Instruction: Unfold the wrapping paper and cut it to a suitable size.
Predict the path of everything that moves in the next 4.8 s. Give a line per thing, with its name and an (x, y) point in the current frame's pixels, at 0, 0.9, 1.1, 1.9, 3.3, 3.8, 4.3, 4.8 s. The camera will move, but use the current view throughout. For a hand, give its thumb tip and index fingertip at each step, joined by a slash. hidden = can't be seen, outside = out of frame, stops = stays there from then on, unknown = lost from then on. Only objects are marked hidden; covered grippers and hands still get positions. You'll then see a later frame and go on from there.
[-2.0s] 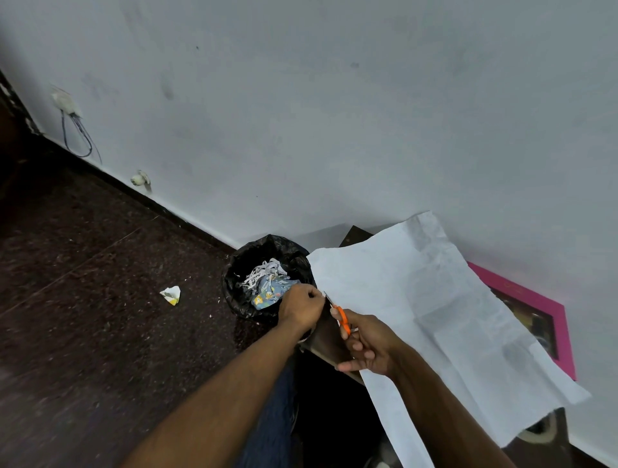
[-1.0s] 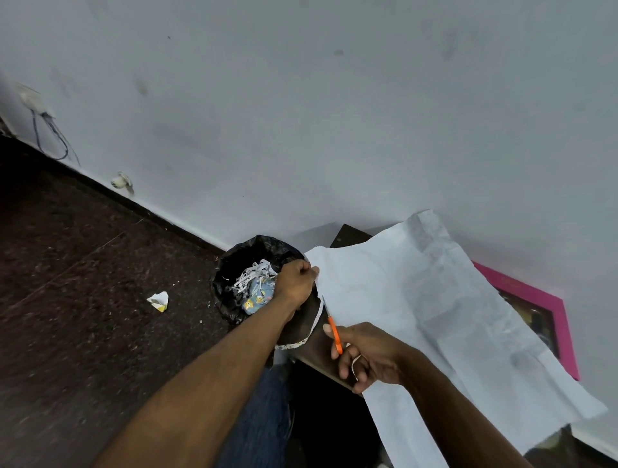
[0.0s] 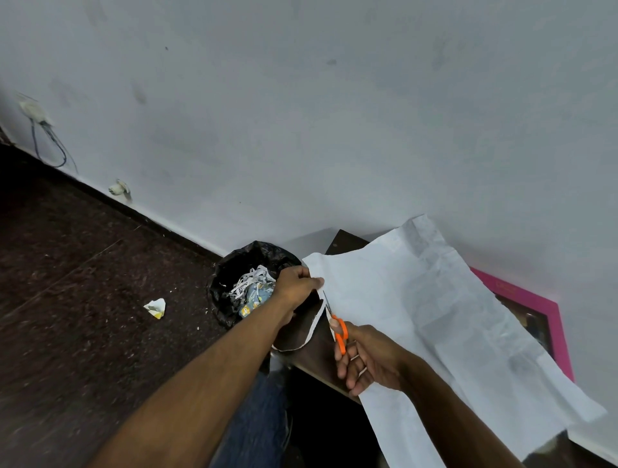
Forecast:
orange-handled scissors: (338, 329) (336, 323) (334, 322) (334, 321) (332, 317) (333, 316) stops
left hand: (321, 281)/(319, 283) (320, 297)/(321, 288) (321, 296)/(324, 287) (320, 304)/(326, 288) (316, 304)/(325, 292) stops
right hand: (332, 319)/(334, 360) (327, 315)/(331, 353) (326, 315)/(330, 353) (326, 311)/(330, 352) (323, 315)/(334, 346) (322, 316)/(336, 345) (321, 313)/(335, 343) (322, 310)/(334, 341)

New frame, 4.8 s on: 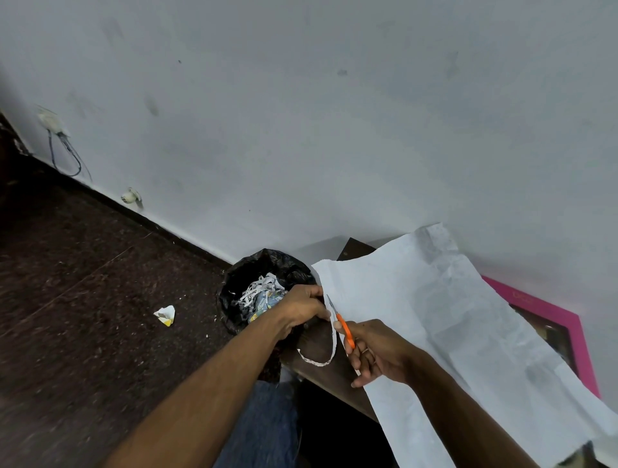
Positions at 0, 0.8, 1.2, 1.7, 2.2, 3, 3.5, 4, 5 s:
orange-handled scissors: (344, 324) (342, 319) (341, 318) (340, 316) stops
left hand: (327, 318)/(335, 305) (330, 320)/(336, 303) (328, 321)/(335, 299) (327, 320)/(335, 298) (327, 321)/(337, 297) (320, 278)/(327, 287) (322, 293)/(335, 289) (325, 296)/(340, 291) (321, 297)/(334, 293)
right hand: (334, 322)/(346, 354) (331, 313)/(344, 349) (331, 314)/(345, 349) (331, 310)/(345, 344) (331, 309)/(344, 342) (331, 309)/(342, 342) (331, 310)/(341, 341) (331, 306)/(343, 338) (332, 310)/(339, 335)

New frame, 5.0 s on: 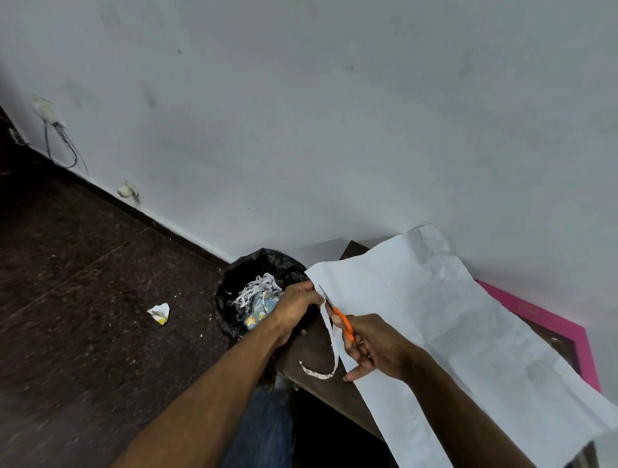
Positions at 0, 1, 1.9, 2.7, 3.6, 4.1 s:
orange-handled scissors: (342, 318) (340, 316) (336, 314) (334, 309) (330, 301) (328, 301)
thin strip of paper: (335, 349) (335, 350) (332, 350) (330, 350) (322, 349) (320, 345)
left hand: (320, 302)/(334, 298) (322, 305)/(333, 303) (320, 306)/(329, 303) (324, 308)/(315, 315) (324, 309)/(328, 316) (324, 310)/(330, 316)
right hand: (332, 316)/(338, 342) (329, 315)/(341, 343) (325, 314)/(337, 340) (324, 310)/(329, 331) (320, 300)/(330, 326) (318, 299)/(327, 324)

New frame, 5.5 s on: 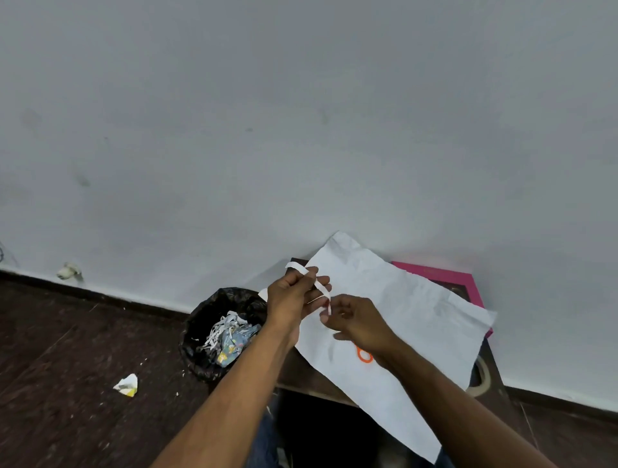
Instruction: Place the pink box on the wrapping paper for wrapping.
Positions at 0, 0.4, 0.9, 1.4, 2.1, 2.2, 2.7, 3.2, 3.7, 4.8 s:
thin strip of paper: (317, 284) (344, 314) (332, 323) (331, 316) (330, 328) (328, 335) (334, 340) (338, 330) (341, 335) (332, 363)
left hand: (314, 274)/(318, 272) (338, 309)/(344, 326) (329, 315)/(334, 330) (328, 333)/(345, 331) (327, 338)/(332, 332) (330, 337)/(335, 339) (338, 342)/(338, 346) (332, 341)/(332, 348) (339, 336)/(340, 328) (328, 362)/(326, 364)
right hand: (320, 313)/(318, 308) (341, 296)/(338, 295) (339, 323)/(328, 312) (332, 325)/(334, 328) (329, 341)/(330, 321) (330, 342)/(329, 327) (336, 343)/(337, 342) (337, 334)/(338, 344) (345, 334)/(342, 332) (364, 359)/(369, 345)

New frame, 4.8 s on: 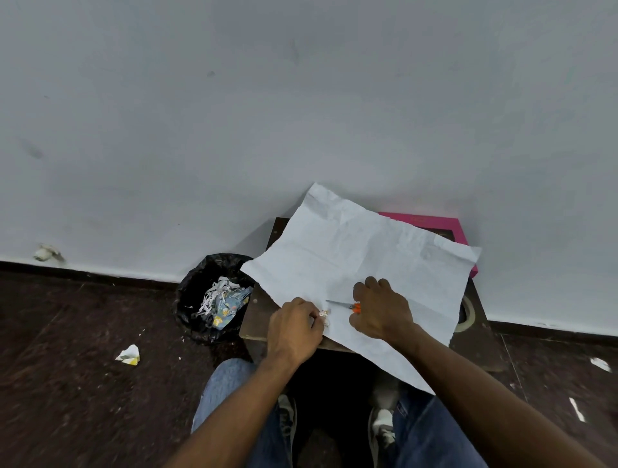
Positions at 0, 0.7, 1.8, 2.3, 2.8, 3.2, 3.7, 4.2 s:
white wrapping paper sheet: (369, 273) (361, 280) (362, 278) (359, 286) stops
orange-handled scissors: (351, 307) (367, 323) (367, 283) (356, 281) (354, 286) (352, 290) (350, 293) (346, 296)
thin strip of paper: (323, 316) (272, 288) (346, 214) (340, 227) (344, 230) (346, 236) (327, 228) (328, 227)
left hand: (319, 315)/(318, 317) (272, 295)/(276, 305) (340, 210)/(337, 212) (334, 225)/(333, 230) (333, 224)/(338, 225) (345, 232)/(347, 236) (307, 225)/(310, 229) (322, 228)/(319, 230)
right hand: (355, 309)/(359, 296) (365, 317)/(368, 312) (361, 318)/(363, 314) (353, 312)/(352, 309) stops

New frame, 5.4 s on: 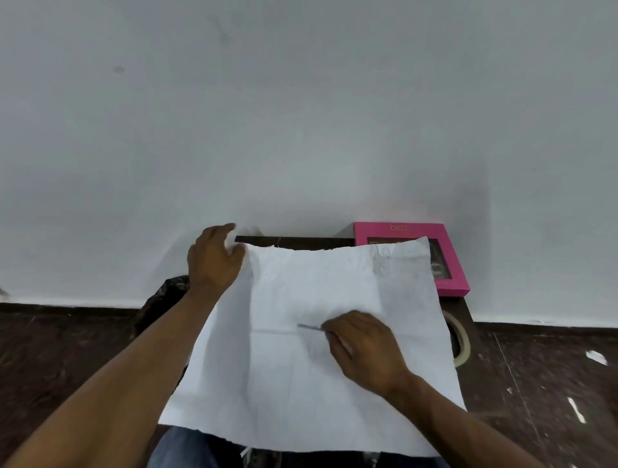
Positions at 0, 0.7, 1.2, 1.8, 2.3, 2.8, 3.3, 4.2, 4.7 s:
white wrapping paper sheet: (319, 330) (312, 338) (300, 341) (308, 339) (306, 339) (304, 343) (309, 351) (301, 392) (301, 392)
orange-handled scissors: (317, 328) (448, 317) (440, 325) (453, 349) stops
pink box: (409, 256) (409, 256) (409, 256) (408, 257) (410, 257) (455, 242) (490, 199) (294, 314) (307, 335)
left hand: (240, 242)/(234, 228) (220, 317)/(216, 302) (210, 322)/(202, 304) (212, 315)/(203, 300) (211, 316)/(202, 304) (208, 317)/(202, 306) (210, 307)/(193, 287) (252, 297)/(263, 293) (264, 308)/(266, 332)
right hand: (332, 333)/(324, 330) (457, 334)/(451, 319) (442, 331)/(446, 325) (425, 278)/(452, 287) (431, 278)/(442, 288) (499, 250)/(503, 255) (563, 189)/(594, 204) (337, 328)/(354, 298) (354, 331)/(357, 326)

